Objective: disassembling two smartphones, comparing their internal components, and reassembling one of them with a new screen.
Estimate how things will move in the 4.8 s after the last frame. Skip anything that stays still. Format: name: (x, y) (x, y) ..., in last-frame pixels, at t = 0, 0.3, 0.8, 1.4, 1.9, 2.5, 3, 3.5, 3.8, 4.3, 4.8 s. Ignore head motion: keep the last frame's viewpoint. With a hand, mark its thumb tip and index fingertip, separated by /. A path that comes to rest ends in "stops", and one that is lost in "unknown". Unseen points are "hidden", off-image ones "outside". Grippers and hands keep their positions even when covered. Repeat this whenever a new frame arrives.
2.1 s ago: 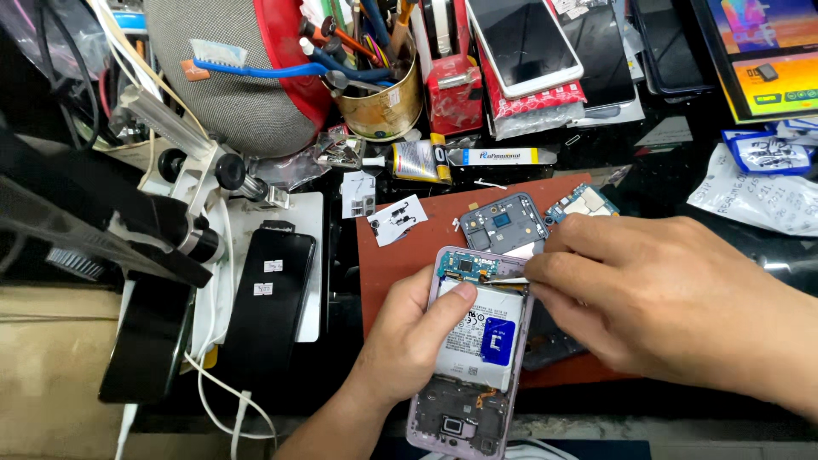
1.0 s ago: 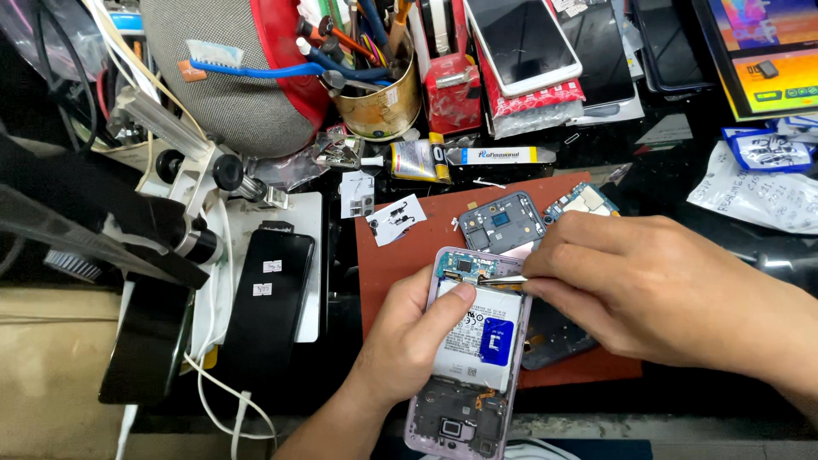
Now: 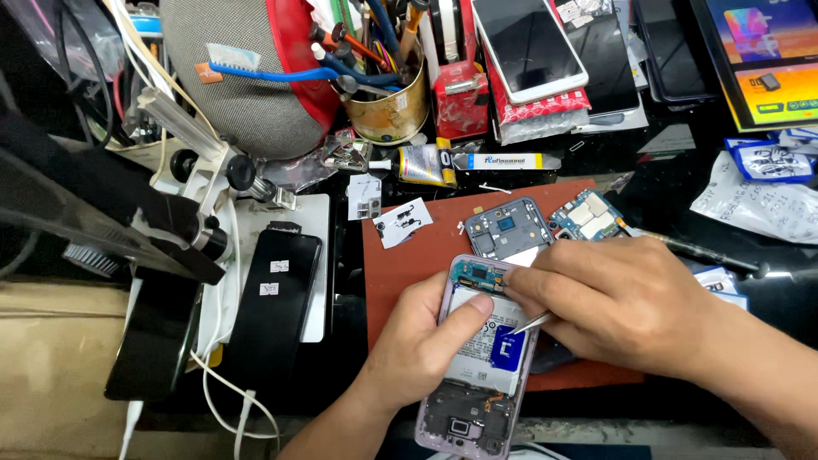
lilac opened phone with battery: (478, 359) (478, 357) (435, 316) (428, 314) (408, 328) (428, 326) (436, 325) (431, 315) (427, 316) stops
long silver tweezers: (537, 321) (582, 294) (645, 196) (619, 232) (579, 347) (554, 367) (561, 356) (571, 330) (582, 255) (555, 256) (558, 289)
small teal circuit board: (479, 275) (531, 235) (599, 184) (596, 197) stops
left hand: (485, 297)/(500, 301) (483, 300)/(501, 289) (425, 275)/(426, 237) (428, 278)/(420, 241) (419, 313)/(430, 267) (446, 364)/(436, 268) (440, 372)/(492, 300) (416, 380)/(482, 345) (410, 375)/(424, 293) (426, 401)/(419, 312) (480, 429)/(464, 313)
right hand: (529, 286)/(512, 276) (542, 273)/(536, 262) (631, 192)/(631, 188) (620, 234)/(618, 220) (571, 365)/(574, 326) (550, 372)/(579, 339) (559, 382)/(582, 342) (561, 367)/(568, 312) (617, 269)/(576, 241) (586, 264)/(560, 248) (583, 292)/(568, 276)

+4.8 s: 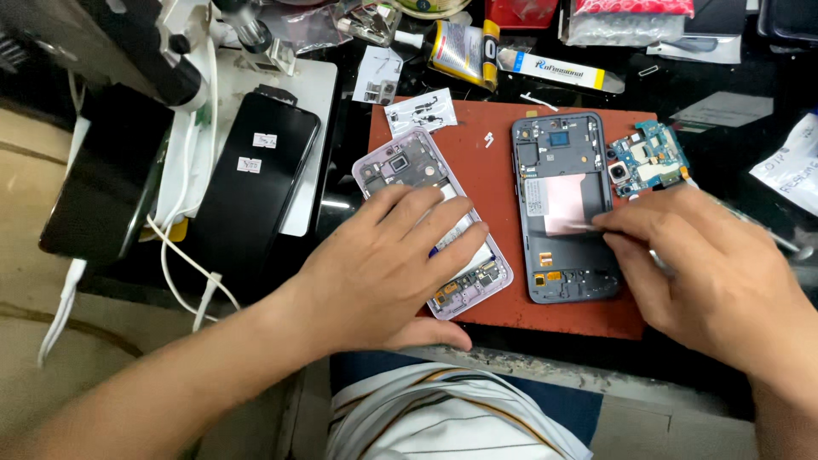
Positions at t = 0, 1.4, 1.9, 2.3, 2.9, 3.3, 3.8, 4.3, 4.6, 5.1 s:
lilac opened phone with battery: (432, 222) (418, 205) (420, 204) stops
long silver tweezers: (588, 227) (487, 279) (474, 279) (462, 279) stops
left hand: (463, 355)/(478, 233) (382, 297)/(382, 274) (382, 299)/(388, 280) stops
right hand: (616, 236)/(605, 215) (546, 290)/(509, 270) (533, 295)/(498, 269) (520, 302)/(486, 275) (491, 315)/(478, 287) (514, 304)/(479, 276) (505, 305)/(476, 278) (504, 308)/(477, 277) (489, 309)/(474, 280) (501, 307)/(474, 275)

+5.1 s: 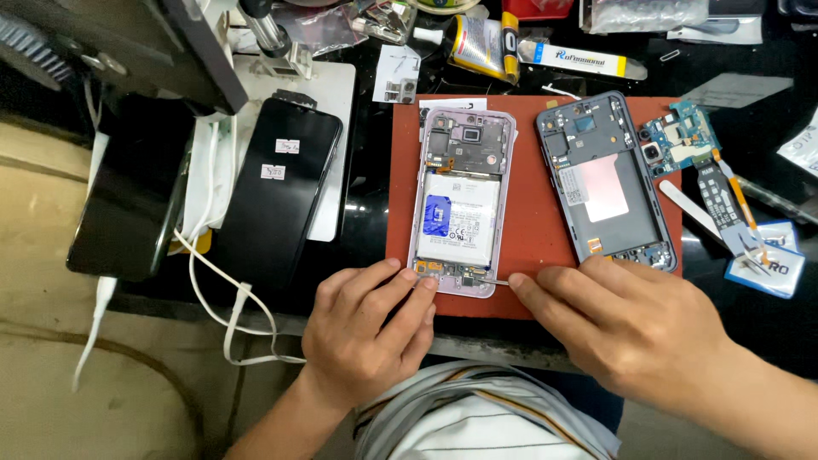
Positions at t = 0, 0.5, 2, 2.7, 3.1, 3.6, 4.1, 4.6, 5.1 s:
long silver tweezers: (500, 282) (491, 284) (508, 280) (510, 279) (506, 280) (503, 279) (505, 278) (502, 277) (560, 269)
left hand: (430, 304)/(435, 284) (430, 305)/(434, 285) (430, 304)/(434, 282) (428, 304)/(433, 282) (430, 305)/(435, 281) (429, 304)/(434, 280) (434, 303)/(435, 275) stops
right hand: (548, 306)/(518, 276) (535, 312)/(511, 280) (549, 287)/(548, 286) (527, 283)/(539, 284) (524, 286)/(534, 283) (516, 288)/(522, 275) (515, 289)/(529, 276) (522, 293)/(525, 273) (586, 281)/(594, 257)

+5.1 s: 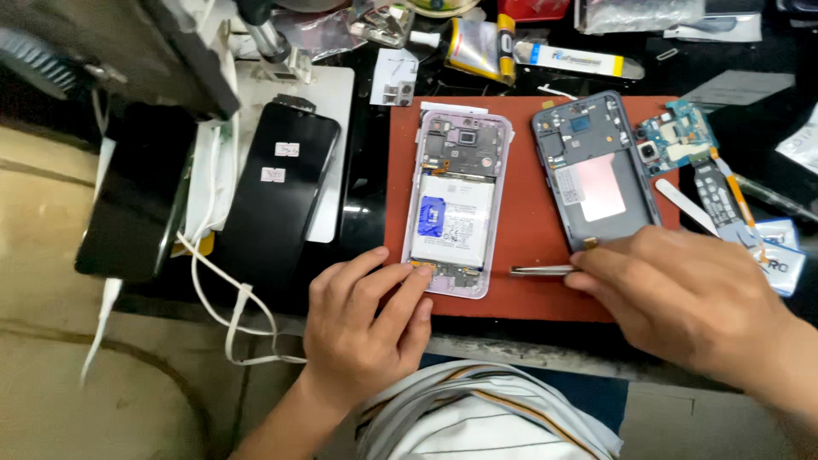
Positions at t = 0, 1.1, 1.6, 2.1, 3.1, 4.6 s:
lilac opened phone with battery: (458, 204) (479, 201) stops
dark grey phone frame: (597, 183) (624, 181) stops
long silver tweezers: (552, 270) (703, 255) (695, 248) (730, 231) (725, 248) (710, 247)
left hand: (424, 301)/(427, 273) (646, 303)/(650, 263) (669, 278)/(671, 247) (669, 263)/(654, 267) (653, 297)/(666, 264) (654, 307)/(659, 271)
right hand: (577, 282)/(585, 257) (722, 260)/(730, 243) (730, 246)/(718, 243) (755, 241)/(760, 226) (749, 252)/(750, 233) (735, 252)/(737, 242)

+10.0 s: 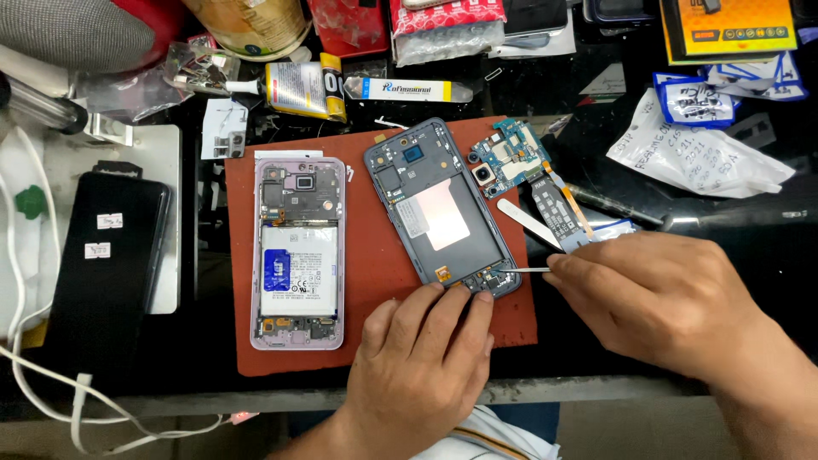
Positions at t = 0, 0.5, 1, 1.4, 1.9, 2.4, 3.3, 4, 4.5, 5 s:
long silver tweezers: (534, 270) (626, 172) stops
flat-handled steel tweezers: (529, 224) (532, 224) (623, 223) (600, 207) (522, 270) (515, 271) (509, 271) (517, 270) (561, 238) (765, 6)
right hand: (557, 275)/(563, 265) (563, 224)/(571, 190) (608, 248)/(603, 225) (645, 262)/(618, 253) (559, 278)/(536, 264) (547, 275)/(529, 266) (544, 288)/(527, 272) (554, 283)/(537, 272) (595, 254)/(584, 245) (808, 16)/(789, 13)

